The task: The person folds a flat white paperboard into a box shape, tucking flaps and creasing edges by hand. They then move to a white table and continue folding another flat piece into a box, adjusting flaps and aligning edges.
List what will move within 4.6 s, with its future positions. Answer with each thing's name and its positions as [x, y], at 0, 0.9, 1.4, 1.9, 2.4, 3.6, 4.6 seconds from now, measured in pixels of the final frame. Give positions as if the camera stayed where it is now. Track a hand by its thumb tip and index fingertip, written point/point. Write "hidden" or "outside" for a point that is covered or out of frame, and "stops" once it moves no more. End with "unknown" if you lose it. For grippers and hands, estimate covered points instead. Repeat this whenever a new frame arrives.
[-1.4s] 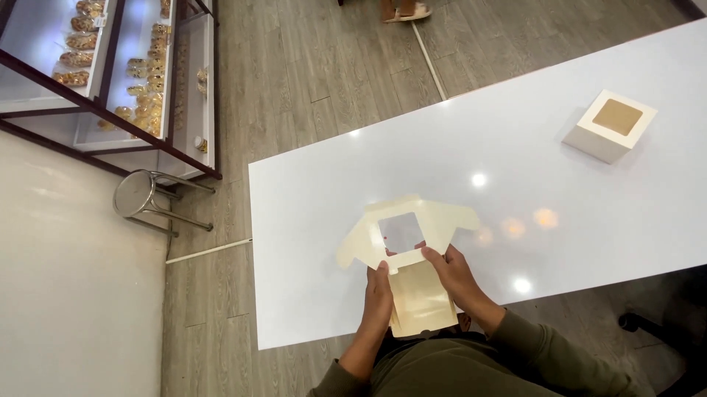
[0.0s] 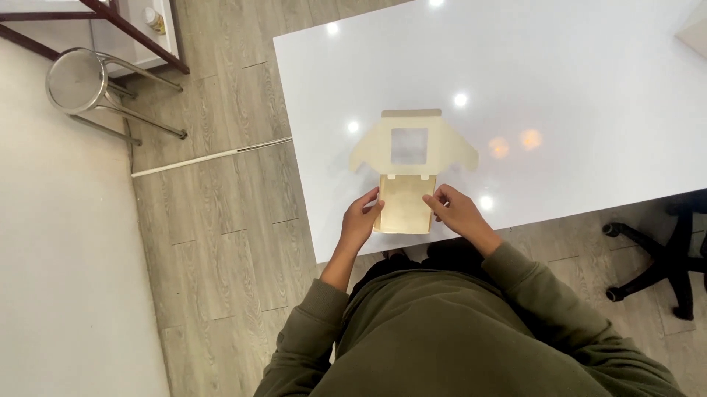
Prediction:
open white paperboard box with window lid: [407, 182] [411, 187] [425, 189] [440, 148] [485, 129] outside outside
left hand: [383, 201]/[377, 189] [377, 211]/[378, 217] [381, 182]/[384, 176] [424, 176]/[415, 171] [476, 158]/[454, 146] outside/[676, 159] outside
right hand: [427, 198]/[434, 208] [438, 203]/[443, 213] [502, 202]/[502, 207] [576, 200]/[562, 204] [590, 242]/[578, 246] outside unknown

